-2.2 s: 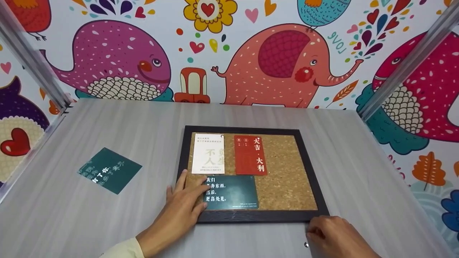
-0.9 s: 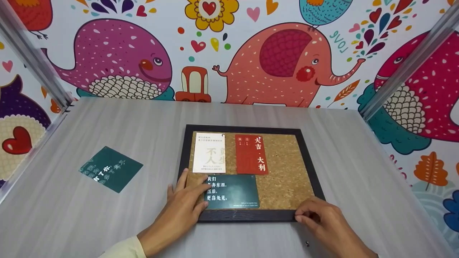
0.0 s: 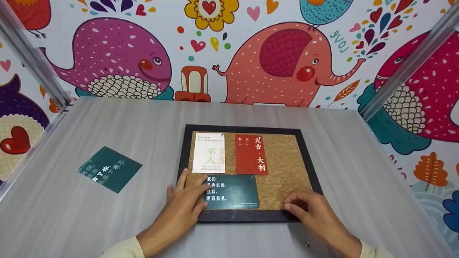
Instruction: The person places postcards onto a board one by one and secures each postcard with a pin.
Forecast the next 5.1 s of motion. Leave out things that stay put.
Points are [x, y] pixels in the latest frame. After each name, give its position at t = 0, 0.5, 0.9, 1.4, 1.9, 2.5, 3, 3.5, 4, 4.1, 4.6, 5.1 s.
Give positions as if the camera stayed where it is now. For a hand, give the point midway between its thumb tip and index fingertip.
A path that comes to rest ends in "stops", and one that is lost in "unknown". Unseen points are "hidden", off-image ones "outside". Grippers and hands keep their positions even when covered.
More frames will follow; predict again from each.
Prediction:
small silver thumbtack: [283, 208] [278, 200] [276, 196] [272, 190] [268, 184] [262, 178] [256, 178] stops
right hand: [283, 208] [278, 202] [275, 198] [272, 192] [268, 188] [262, 182] [256, 181] stops

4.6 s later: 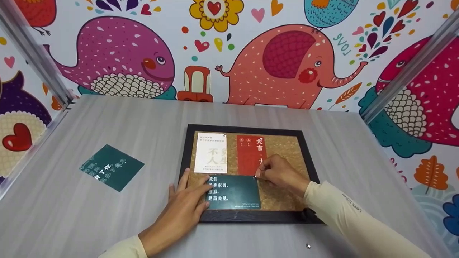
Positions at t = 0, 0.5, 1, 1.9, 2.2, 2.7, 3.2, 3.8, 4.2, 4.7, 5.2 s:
right hand: [259, 180] [258, 181] [256, 180] [259, 181] [258, 183] [259, 183] [264, 185] [289, 181] [303, 183] [312, 184] [314, 182]

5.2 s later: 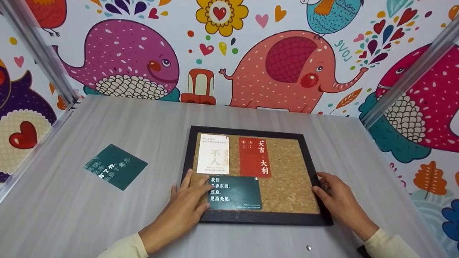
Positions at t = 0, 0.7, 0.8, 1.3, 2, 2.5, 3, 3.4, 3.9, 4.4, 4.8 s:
left hand: [213, 200] [206, 192] [203, 189] [185, 182] [156, 173] [137, 169] [123, 166] [113, 166] [110, 169] [105, 161] [101, 156]

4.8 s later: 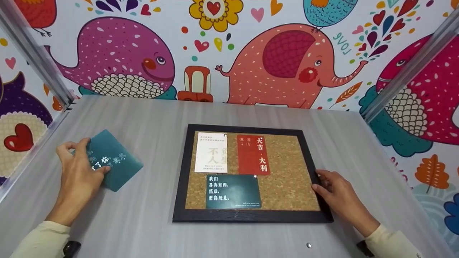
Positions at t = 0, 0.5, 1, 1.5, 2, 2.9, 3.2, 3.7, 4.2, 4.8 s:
dark green postcard with faded and white lettering: [110, 161] [110, 162] [118, 160] [130, 157] [150, 155] [182, 154] [196, 157] [212, 161] [223, 164] [239, 169]
left hand: [97, 158] [94, 157] [104, 154] [117, 150] [138, 148] [172, 145] [187, 147] [205, 151] [216, 153] [234, 157]

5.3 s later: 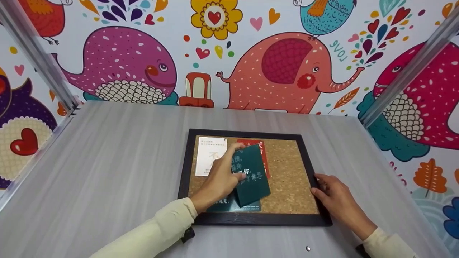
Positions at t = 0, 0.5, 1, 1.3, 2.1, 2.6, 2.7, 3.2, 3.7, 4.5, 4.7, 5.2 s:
dark green postcard with faded and white lettering: [250, 175] [259, 177] [266, 178] [270, 178] [282, 178] [286, 178] [287, 179] [290, 183] stops
left hand: [246, 163] [256, 166] [263, 168] [267, 168] [279, 167] [283, 168] [284, 168] [284, 170] [281, 178] [288, 172] [287, 173] [282, 185]

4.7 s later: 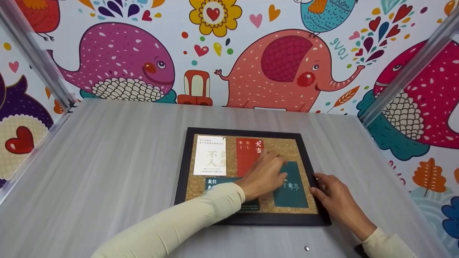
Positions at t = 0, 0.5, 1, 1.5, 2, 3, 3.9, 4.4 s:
left hand: [287, 172] [281, 185] [277, 188] stops
right hand: [312, 185] [313, 186] [312, 185] [313, 186] [313, 186] [315, 187] [308, 216] [309, 237]

